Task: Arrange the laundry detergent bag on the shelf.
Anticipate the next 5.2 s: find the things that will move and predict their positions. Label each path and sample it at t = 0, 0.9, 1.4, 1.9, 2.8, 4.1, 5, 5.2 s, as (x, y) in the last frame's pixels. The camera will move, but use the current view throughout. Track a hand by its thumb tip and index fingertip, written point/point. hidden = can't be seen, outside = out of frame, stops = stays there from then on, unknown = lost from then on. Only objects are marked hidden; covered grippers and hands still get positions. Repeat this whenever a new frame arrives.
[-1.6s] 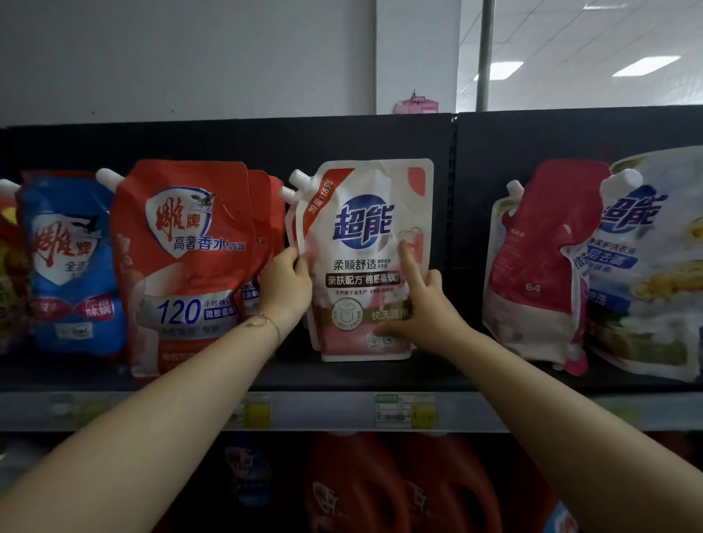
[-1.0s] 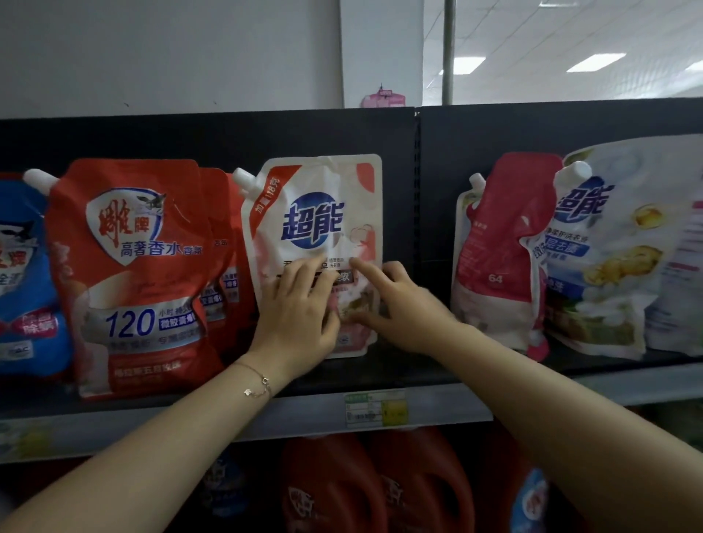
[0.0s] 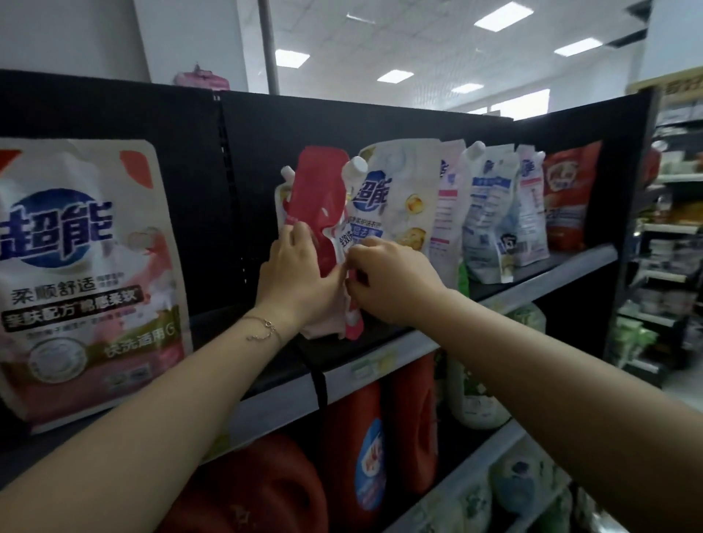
pink Jiajiayi detergent pouch: (322, 242) (345, 242) (329, 244) (280, 246) (265, 247) (495, 229) (681, 215) (676, 212)
left hand: (350, 260)/(315, 246) (346, 237)/(330, 255) (300, 242)/(295, 261) (218, 238)/(224, 262) (205, 249)/(218, 274) (419, 222)/(436, 253) (616, 206)/(628, 228) (616, 204)/(630, 223)
right hand: (345, 271)/(351, 263) (358, 268)/(371, 271) (362, 265)/(371, 270) (326, 255)/(331, 254) (305, 234)/(306, 224) (551, 217)/(560, 241) outside outside

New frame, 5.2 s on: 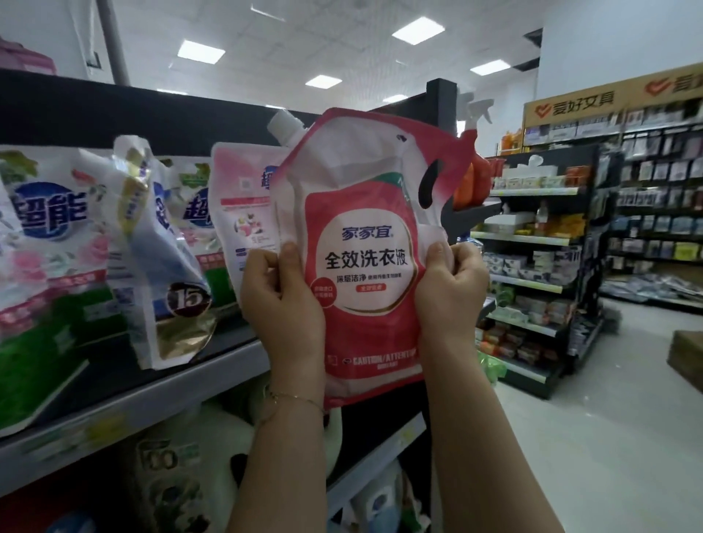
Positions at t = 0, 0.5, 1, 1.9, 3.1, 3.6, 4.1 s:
pink Jiajiayi detergent pouch: (365, 255) (398, 221) (415, 204) (405, 219) (353, 224) (371, 218) (383, 216)
red Diao detergent pouch: hidden hidden hidden hidden (321, 219) (347, 207) (347, 207)
left hand: (282, 240)/(291, 276) (346, 207)/(352, 231) (371, 190)/(378, 208) (373, 212)/(372, 212) (312, 214)/(297, 205) (388, 266)/(367, 234) (369, 241)/(363, 220)
right hand: (442, 242)/(439, 265) (448, 214)/(445, 229) (457, 201)/(452, 214) (448, 217)/(449, 226) (386, 206)/(380, 212) (395, 201)/(393, 203) (381, 234)/(380, 208)

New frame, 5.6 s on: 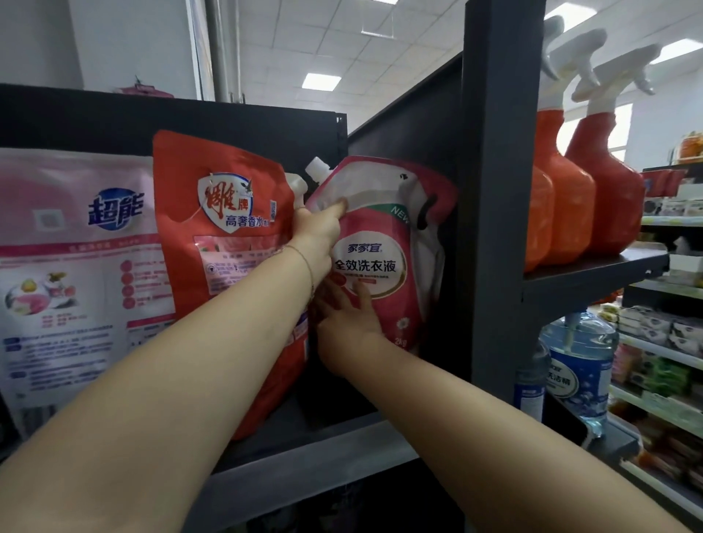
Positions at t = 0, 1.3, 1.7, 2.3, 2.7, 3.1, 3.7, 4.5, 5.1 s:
red Diao detergent pouch: (233, 264) (233, 264) (233, 264) (233, 264) (233, 264) (233, 264) (235, 267) (276, 291) (296, 282)
left hand: (347, 194)/(319, 205) (413, 186)/(420, 182) (375, 164)/(375, 172) (389, 188)/(379, 140) (382, 236)/(389, 205) (260, 297)/(247, 258) (236, 384)/(218, 335) (277, 364)/(246, 341) (261, 333)/(254, 321)
right hand: (315, 335)/(303, 292) (337, 344)/(329, 270) (321, 355)/(356, 242) (323, 340)/(366, 246) (376, 301)/(376, 260) (350, 325)/(351, 312) (177, 380)/(240, 309) (302, 309)/(293, 319) (297, 380)/(306, 330)

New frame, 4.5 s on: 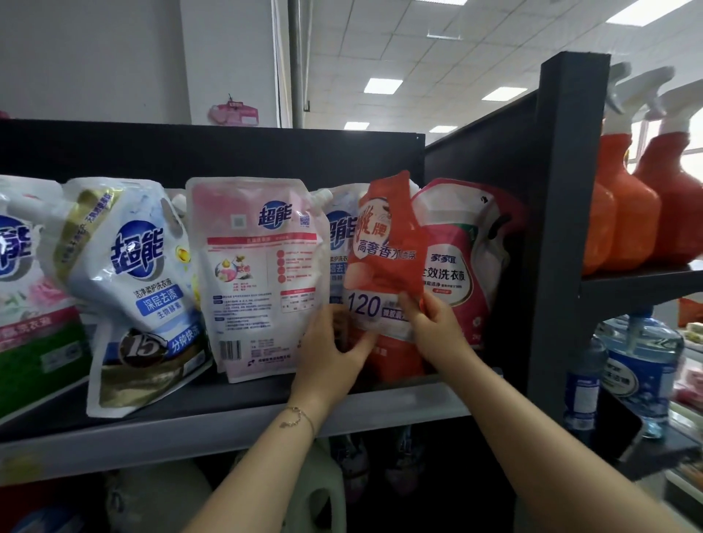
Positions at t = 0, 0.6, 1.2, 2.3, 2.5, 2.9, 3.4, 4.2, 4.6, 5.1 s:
red Diao detergent pouch: (384, 277) (394, 272) (399, 272) (163, 219) outside outside outside outside outside outside
left hand: (382, 328)/(358, 312) (366, 308)/(354, 301) (382, 325)/(356, 313) (111, 314)/(65, 256) outside outside outside outside outside outside
right hand: (397, 293)/(389, 300) (392, 344)/(396, 310) (407, 340)/(402, 310) (179, 325)/(190, 286) (6, 363)/(36, 313) outside outside outside outside outside

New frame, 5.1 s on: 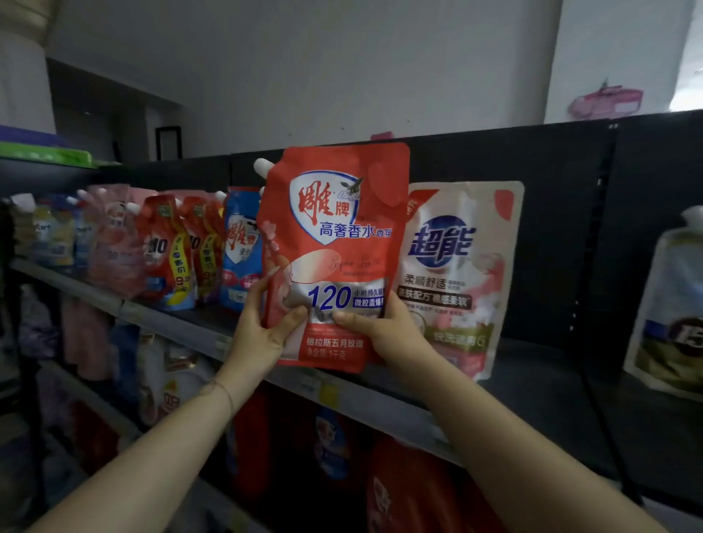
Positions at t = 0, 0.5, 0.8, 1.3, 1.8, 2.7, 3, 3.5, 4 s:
red Diao detergent pouch: (335, 255) (325, 254) (332, 252) (338, 263) (329, 264) stops
left hand: (310, 307)/(284, 275) (279, 297)/(269, 269) (287, 287)/(278, 260) (285, 307)/(277, 273) (259, 270)/(271, 269) (290, 302)/(282, 297) (347, 318)/(346, 304) (618, 390)/(612, 358) outside
right hand: (334, 318)/(349, 292) (302, 307)/(323, 284) (303, 297)/(329, 280) (303, 315)/(319, 299) (282, 317)/(323, 293) (318, 313)/(328, 302) (368, 318)/(384, 301) (629, 396)/(654, 377) outside

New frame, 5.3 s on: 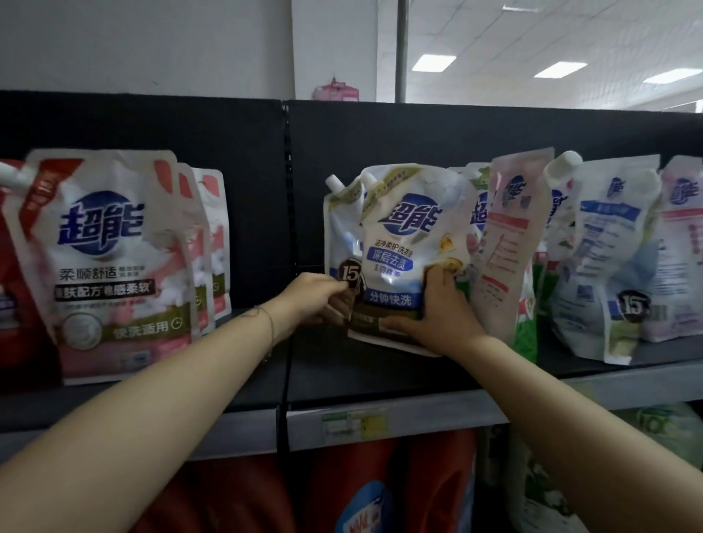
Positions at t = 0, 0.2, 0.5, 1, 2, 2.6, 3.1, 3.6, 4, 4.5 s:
white, blue and gold Chaoneng detergent pouch: (412, 259) (409, 262) (411, 261) (400, 262) (332, 259) (318, 264) (309, 260) (301, 254) stops
white, blue and gold Chaoneng detergent pouch: (347, 251) (347, 247) (347, 246) (326, 249) (269, 238) (256, 233) hidden hidden hidden hidden
left hand: (347, 282)/(353, 295) (334, 272)/(327, 268) (332, 249)/(332, 258) (295, 256)/(300, 262) (290, 238)/(300, 258) (308, 271)/(296, 264) (300, 250)/(267, 256) (287, 234)/(241, 250) (285, 255)/(253, 243) (407, 304)/(398, 287)
right hand: (381, 322)/(417, 274) (382, 324)/(420, 273) (384, 323)/(413, 272) (376, 327)/(391, 286) (324, 327)/(340, 276) (324, 309)/(360, 264) (321, 300)/(341, 276) (314, 289)/(363, 268) (308, 293)/(357, 262) (411, 306)/(422, 301)

